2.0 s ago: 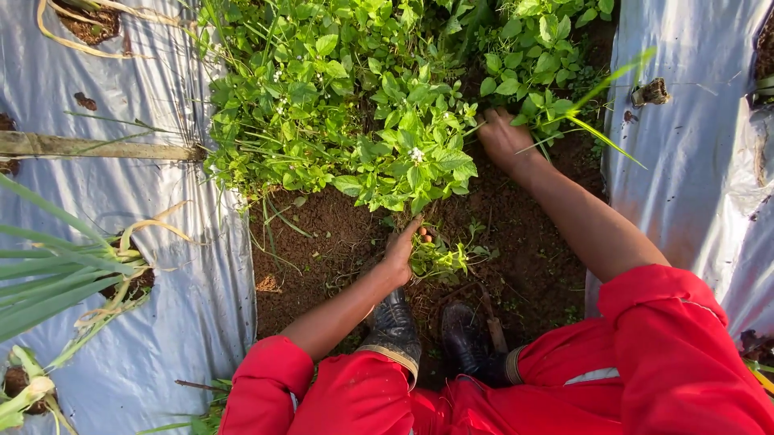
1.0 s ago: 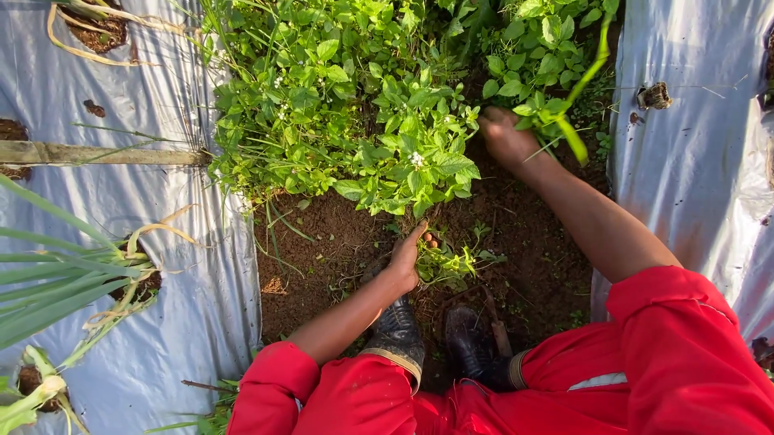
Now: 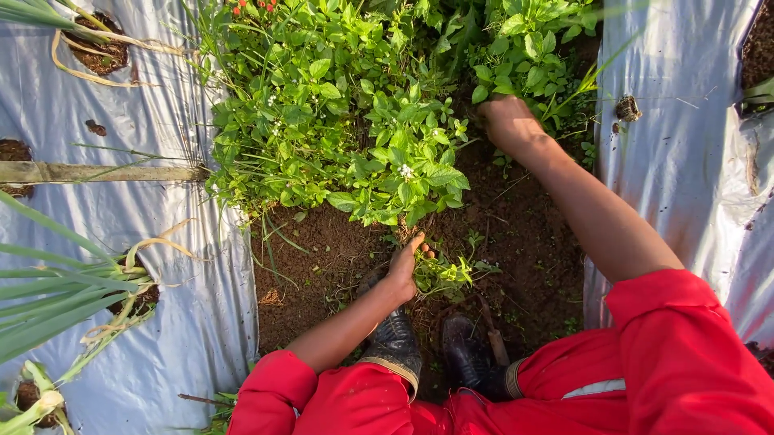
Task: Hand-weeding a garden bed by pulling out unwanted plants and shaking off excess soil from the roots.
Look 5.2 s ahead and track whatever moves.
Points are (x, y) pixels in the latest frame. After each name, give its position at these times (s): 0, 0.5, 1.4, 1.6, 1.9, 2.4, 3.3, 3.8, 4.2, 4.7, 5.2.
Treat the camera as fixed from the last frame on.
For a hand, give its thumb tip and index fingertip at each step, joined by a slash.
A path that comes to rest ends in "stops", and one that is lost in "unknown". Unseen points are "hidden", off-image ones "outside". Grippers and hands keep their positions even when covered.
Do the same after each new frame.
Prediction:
long-bladed grass weed: (578, 93) (578, 93) (578, 93) (578, 93) (578, 93) (578, 93) (578, 93) (578, 93) (578, 93) (578, 93) (598, 167)
left hand: (415, 237)/(409, 249) (417, 235)/(413, 246) (417, 232)/(422, 235) (428, 228)/(432, 233) (430, 234)/(442, 242) (426, 239)/(431, 245) (426, 235)/(415, 248) (442, 254)/(419, 256) (435, 250)/(419, 258) (421, 243)/(419, 253) (433, 243)/(414, 255)
right hand: (486, 131)/(481, 132) (488, 113)/(478, 109) (494, 122)/(497, 128) (485, 207)/(489, 215) (457, 271)/(451, 261) (508, 174)/(508, 165) (436, 245)/(438, 242) (506, 160)/(511, 158) (508, 165)/(513, 166) (458, 229)/(459, 222) (512, 148)/(516, 144)

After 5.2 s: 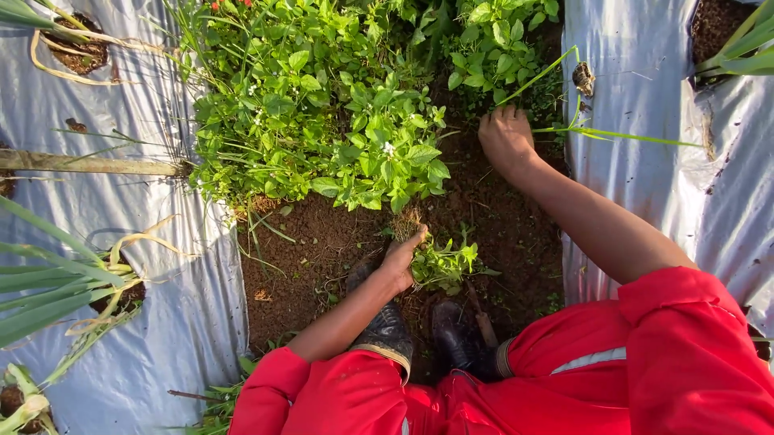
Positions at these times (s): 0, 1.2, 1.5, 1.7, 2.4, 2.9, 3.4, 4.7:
long-bladed grass weed: (568, 128) (502, 236) (499, 296) (481, 311) (490, 337) (489, 323) (486, 333) (491, 303)
left hand: (422, 231)/(405, 246) (428, 227)/(431, 229) (427, 223)/(431, 233) (421, 219)/(420, 233) (415, 228)/(419, 245) (413, 232)/(417, 247) (410, 227)/(419, 248) (426, 221)/(437, 223)
right hand: (495, 136)/(498, 131) (455, 166)/(454, 169) (429, 227)/(428, 227) (424, 232)/(424, 230) (500, 145)/(503, 123) (512, 129)/(509, 126) (443, 233)/(442, 232) (443, 237)/(436, 233)

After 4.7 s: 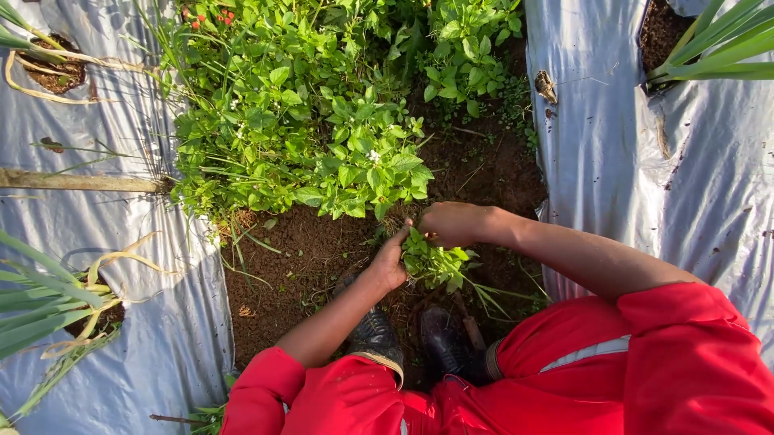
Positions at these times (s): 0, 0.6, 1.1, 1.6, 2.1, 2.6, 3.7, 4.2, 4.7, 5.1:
bunch of small leafy weeds: (433, 259) (432, 261) (424, 267) (425, 264) (418, 268) stops
long-bladed grass weed: (479, 289) (472, 300) (468, 303) hidden hidden hidden hidden hidden hidden hidden
left hand: (412, 227)/(423, 229) (405, 239)/(409, 234) (403, 241)/(408, 237) (404, 233)/(416, 234) (395, 241)/(400, 241) (394, 248)/(400, 246) (394, 243)/(402, 247) stops
right hand: (429, 241)/(422, 238) (535, 139)/(532, 142) (508, 118)/(510, 120) (426, 212)/(424, 212) (470, 162)/(470, 150) (494, 132)/(492, 133) (420, 225)/(419, 224) (466, 148)/(465, 149) (475, 147)/(472, 144) (485, 146)/(483, 148)

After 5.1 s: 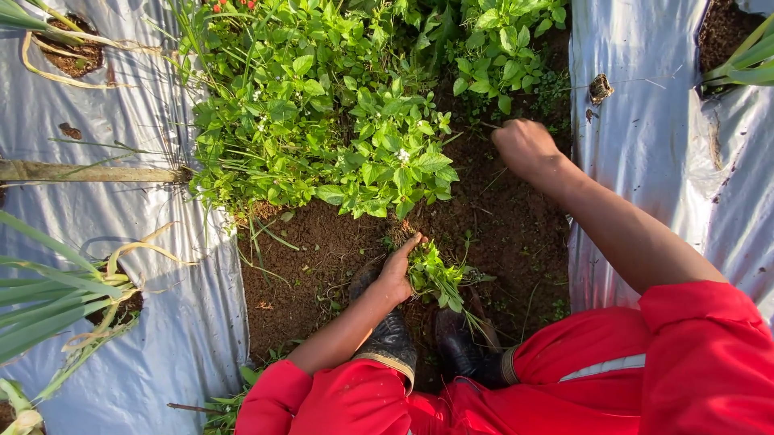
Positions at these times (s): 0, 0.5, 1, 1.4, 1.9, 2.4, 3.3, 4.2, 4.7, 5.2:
bunch of small leafy weeds: (434, 273) (434, 273) (434, 274) (380, 266) (256, 331) (258, 331) (281, 303) stops
large weed with fibrous root ball: hidden hidden hidden hidden hidden hidden (430, 31) (398, 27) (409, 39) (390, 50)
left hand: (415, 243)/(419, 241) (412, 246)/(416, 243) (406, 232)/(420, 239) (379, 229)/(376, 242) (293, 386)/(300, 350) (314, 359)/(306, 345) (394, 231)/(412, 182) (416, 239)/(431, 220) (415, 219)/(424, 197) (409, 144)/(365, 104)
right hand: (510, 146)/(508, 147) (526, 144)/(525, 146) (425, 257)/(423, 237) (461, 215)/(460, 197) (463, 216)/(459, 195) (459, 198)/(454, 179) (421, 78)/(411, 60) (419, 81)/(388, 66) (437, 61)/(404, 37) (446, 70)/(456, 65)

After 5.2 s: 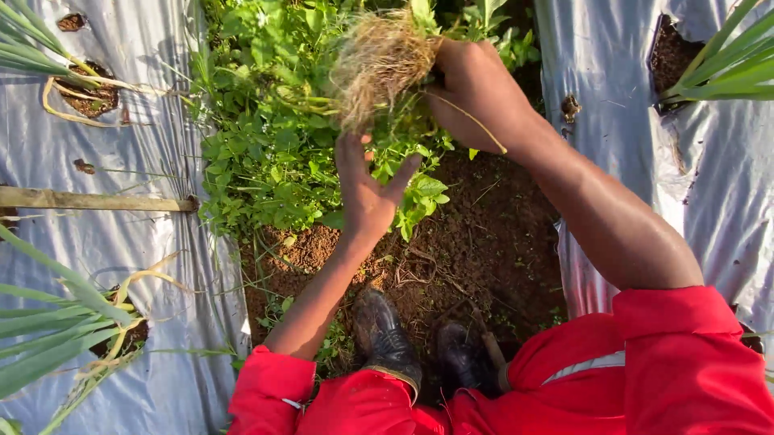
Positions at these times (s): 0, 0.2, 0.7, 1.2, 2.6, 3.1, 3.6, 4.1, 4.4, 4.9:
large weed with fibrous root ball: (393, 79) (393, 82) (450, 120) (504, 131) (493, 95) (502, 97) (470, 130) (444, 180) (434, 198) (361, 192)
weeds with long yellow-green stems: (317, 103) (314, 116) (328, 131) (325, 123) (304, 133) stops
left hand: (412, 159)/(370, 127) (351, 147)/(335, 156) (304, 110)/(318, 102) (281, 95)/(292, 88) (435, 191)/(456, 164) (456, 187)/(463, 188) (436, 176)/(440, 170) (402, 179)/(398, 168) (403, 140)/(397, 131) (313, 172)/(299, 138)
right hand: (442, 94)/(450, 88) (431, 86)/(434, 92) (496, 132)/(508, 145) (551, 137)/(525, 131) (533, 102)/(531, 120) (537, 111)/(560, 123) (512, 138)/(512, 135) (465, 160)/(446, 149) (434, 207)/(418, 216) (411, 198)/(386, 211)

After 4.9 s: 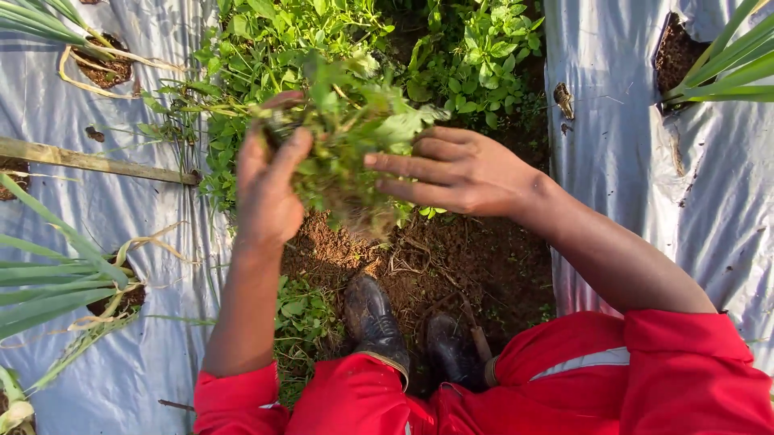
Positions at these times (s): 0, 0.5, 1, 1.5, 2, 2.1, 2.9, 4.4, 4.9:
large weed with fibrous root ball: (345, 151) (279, 351) (273, 291) stops
weeds with long yellow-green stems: (248, 111) (248, 111) (248, 111) (253, 109) (321, 100) (303, 104) (317, 89) (358, 68) (341, 82)
left hand: (308, 140)/(298, 107) (233, 389)/(227, 358) (306, 332)/(288, 308) (315, 228)/(314, 213) (289, 106)/(308, 104) (264, 122)/(277, 110) (355, 107)/(356, 89) (399, 130)/(404, 143) (382, 131)/(389, 132)
right hand: (404, 175)/(377, 185) (404, 147)/(387, 136) (389, 104)/(383, 97) (353, 104)/(357, 109) (447, 63)/(441, 64) (485, 58)/(481, 64) (377, 130)/(382, 119) (385, 99)/(396, 114) (405, 114)/(407, 124)

